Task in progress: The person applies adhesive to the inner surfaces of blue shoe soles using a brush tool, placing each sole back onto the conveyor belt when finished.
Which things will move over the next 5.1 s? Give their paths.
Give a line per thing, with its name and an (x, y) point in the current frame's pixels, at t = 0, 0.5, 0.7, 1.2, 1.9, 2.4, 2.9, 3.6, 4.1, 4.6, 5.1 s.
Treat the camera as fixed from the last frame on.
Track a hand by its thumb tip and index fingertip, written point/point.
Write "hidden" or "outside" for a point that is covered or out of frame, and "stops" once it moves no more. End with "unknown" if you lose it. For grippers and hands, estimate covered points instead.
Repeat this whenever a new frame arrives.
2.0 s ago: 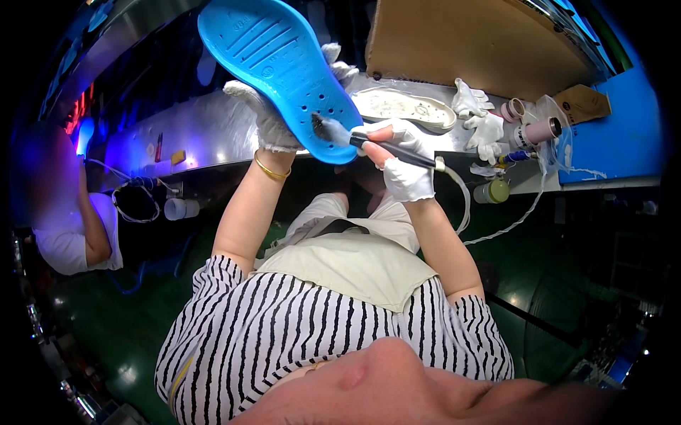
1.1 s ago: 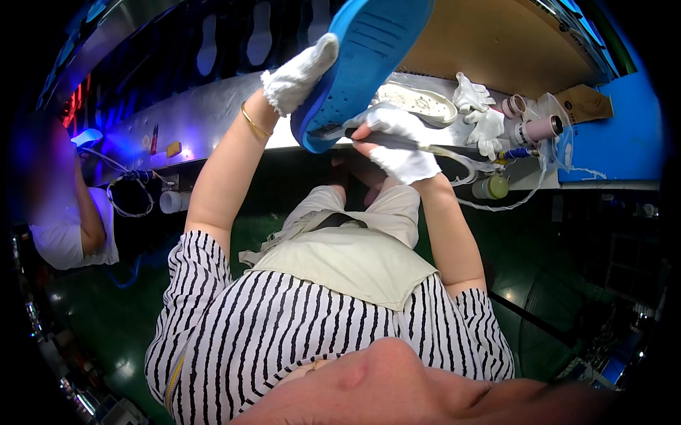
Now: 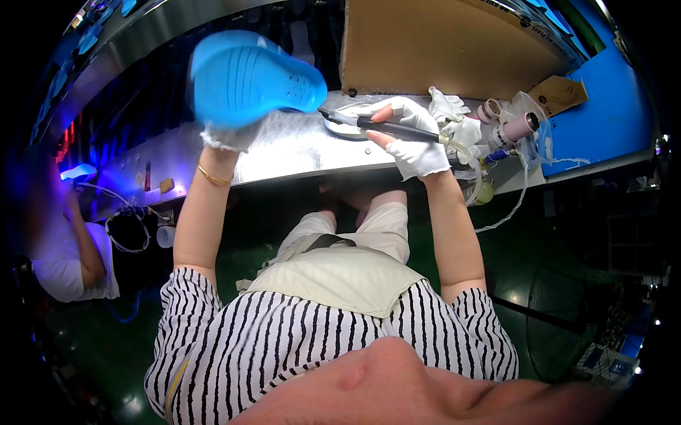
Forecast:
blue shoe sole: (255, 81) (338, 163) (335, 156) (318, 131) (331, 109) (318, 76) (312, 78) (354, 93) (354, 117) (337, 93) (344, 103)
black glue brush with hose: (383, 126) (368, 134) (374, 139) (358, 175) (388, 130) (353, 169) (367, 147) (357, 149) (385, 137) (361, 168) (383, 134)
left hand: (231, 66)/(279, 62) (308, 129)/(345, 129) (298, 120)/(337, 118) (276, 101)/(323, 95) (270, 107)/(341, 96) (263, 90)/(326, 73) (250, 78)/(325, 58) (319, 63)/(343, 82) (349, 81)/(357, 103) (299, 79)/(345, 85) (309, 102)/(348, 100)
right hand: (368, 137)/(377, 122) (352, 132)/(362, 124) (352, 143)/(359, 129) (340, 172)/(343, 160) (372, 135)/(376, 125) (342, 165)/(344, 158) (351, 158)/(351, 148) (342, 163)/(340, 154) (370, 154)/(367, 148) (343, 173)/(344, 162) (360, 138)/(364, 128)

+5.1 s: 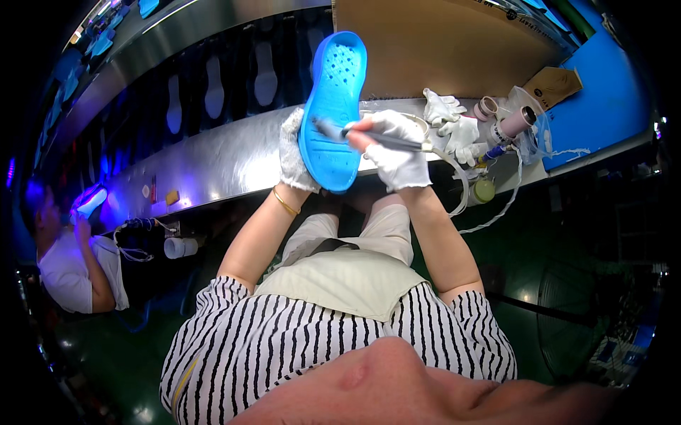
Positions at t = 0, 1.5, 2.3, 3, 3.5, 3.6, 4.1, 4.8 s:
blue shoe sole: (334, 110) outside outside stops
blue shoe sole: hidden outside outside (300, 198) (298, 202) (296, 202) (241, 205) (178, 186)
black glue brush with hose: (370, 137) (431, 109) (418, 127) (423, 161) (410, 164) (409, 162) (413, 150) (416, 139)
left hand: (298, 113)/(336, 107) outside outside (256, 135)/(303, 134) (247, 160)/(304, 146) (247, 163)/(301, 148) (174, 188)/(219, 156) (91, 199)/(155, 132)
right hand: (348, 143)/(351, 133) (418, 116)/(421, 108) (404, 131)/(410, 121) (410, 163)/(415, 151) (400, 169)/(404, 156) (398, 167)/(403, 154) (400, 155)/(406, 142) (393, 143)/(397, 132)

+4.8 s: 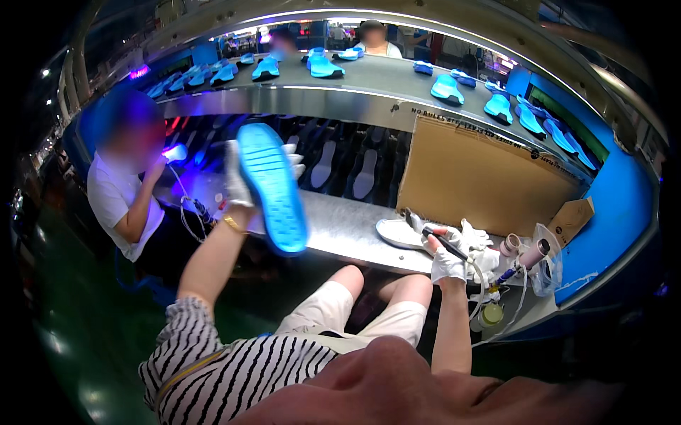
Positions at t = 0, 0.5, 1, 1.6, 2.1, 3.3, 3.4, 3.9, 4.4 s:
blue shoe sole: (272, 188) (342, 259) (349, 270) (335, 272) (347, 272) (343, 186) (347, 185) (351, 169) (415, 193)
black glue brush with hose: (436, 237) (402, 246) (374, 245) (353, 273) (376, 283) (388, 239) (389, 230) (380, 239) (413, 248)
left hand: (215, 146)/(276, 149) (305, 207)/(352, 212) (319, 223)/(356, 227) (317, 219)/(355, 232) (329, 227)/(366, 246) (306, 183)/(368, 173) (312, 180)/(371, 174) (313, 165)/(372, 160) (395, 178)/(418, 191)
right hand: (419, 237)/(424, 229) (391, 243)/(396, 239) (363, 243)/(370, 236) (344, 267)/(349, 261) (364, 282)/(369, 277) (379, 239)/(388, 233) (376, 232)/(385, 226) (377, 238)/(381, 236) (405, 252)/(409, 246)

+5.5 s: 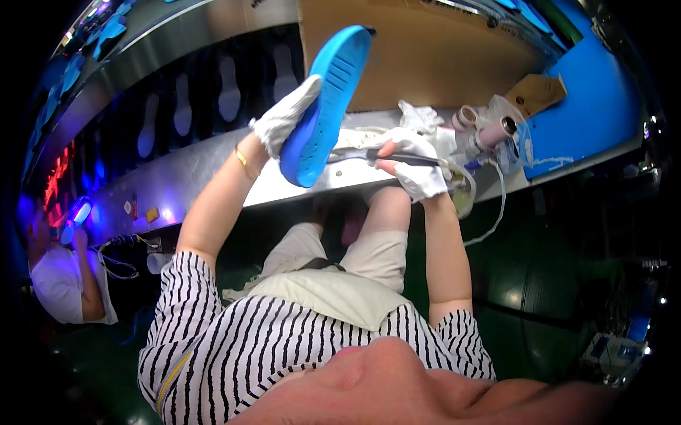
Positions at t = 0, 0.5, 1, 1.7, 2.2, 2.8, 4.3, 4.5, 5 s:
blue shoe sole: (325, 106) (304, 164) (314, 175) (307, 137) (301, 111) (284, 101) (343, 140) (333, 129) (315, 129)
black glue brush with hose: (388, 156) (364, 144) (336, 169) (357, 153) (335, 177) (336, 169) (381, 156) (377, 159) (351, 153)
left hand: (311, 77)/(340, 95) (281, 139)/(318, 138) (276, 136)/(321, 133) (254, 124)/(313, 116) (251, 121)/(308, 106) (230, 110)/(294, 86) (335, 108)/(346, 125) (300, 102)/(329, 115) (277, 123)/(316, 123)
right hand: (380, 170)/(384, 161) (352, 148)/(363, 139) (324, 168)/(331, 160) (343, 156)/(346, 148) (322, 181)/(327, 175) (321, 178)/(323, 170) (371, 172)/(367, 165) (369, 172)/(367, 164) (330, 156)/(336, 149)

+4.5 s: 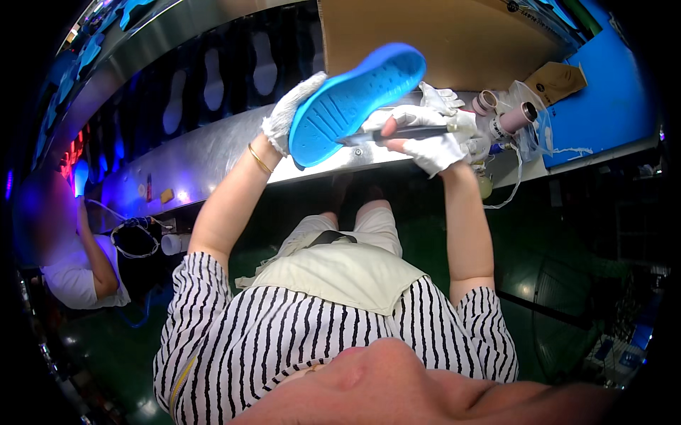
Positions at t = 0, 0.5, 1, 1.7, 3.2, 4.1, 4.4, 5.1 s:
blue shoe sole: (351, 103) (333, 104) (328, 114) outside hidden hidden hidden hidden
blue shoe sole: hidden hidden hidden outside (309, 175) (300, 180) (306, 170) (244, 104)
black glue brush with hose: (396, 133) (370, 125) (377, 111) (435, 118) (342, 121) (334, 183) (342, 189) (334, 152)
left hand: (318, 76)/(347, 90) (294, 98)/(334, 97) (289, 99)/(337, 100) outside (244, 132)/(298, 112) (244, 134)/(303, 126) (261, 150)/(311, 144) (194, 124)/(263, 69)
right hand: (388, 146)/(386, 137) (349, 129)/(355, 122) (363, 107)/(368, 100) (425, 121)/(428, 114) (322, 123)/(332, 111) (318, 190)/(323, 178) (328, 193)/(331, 185) (319, 162)/(321, 157)

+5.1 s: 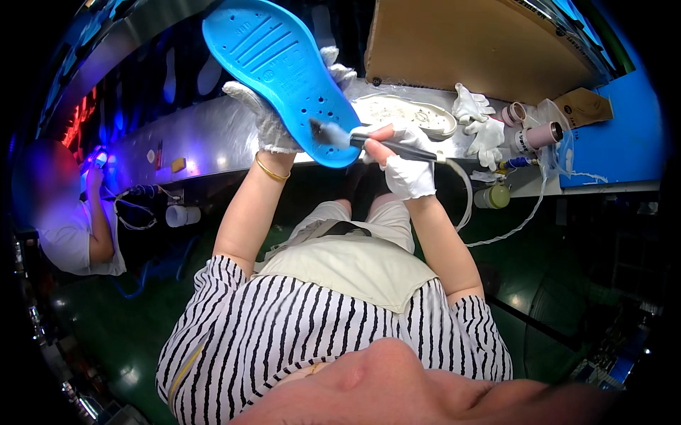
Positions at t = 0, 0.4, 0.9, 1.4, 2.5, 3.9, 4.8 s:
blue shoe sole: (283, 79) (306, 72) (352, 81) (340, 88) (352, 144) (329, 68) (360, 63)
black glue brush with hose: (378, 143) (379, 146) (369, 153) (387, 133) (393, 139) (366, 162) (391, 140)
left hand: (223, 93)/(309, 44) (229, 84)/(328, 40) (333, 47)/(362, 63) (351, 44)/(357, 59) (314, 107)/(360, 106) (274, 79)/(338, 60) (309, 41)/(363, 52)
right hand: (361, 152)/(364, 147) (366, 153)/(369, 145) (357, 162)/(356, 155) (370, 145)/(369, 138) (369, 139)/(376, 122) (354, 162)/(357, 153) (374, 150)/(380, 139)

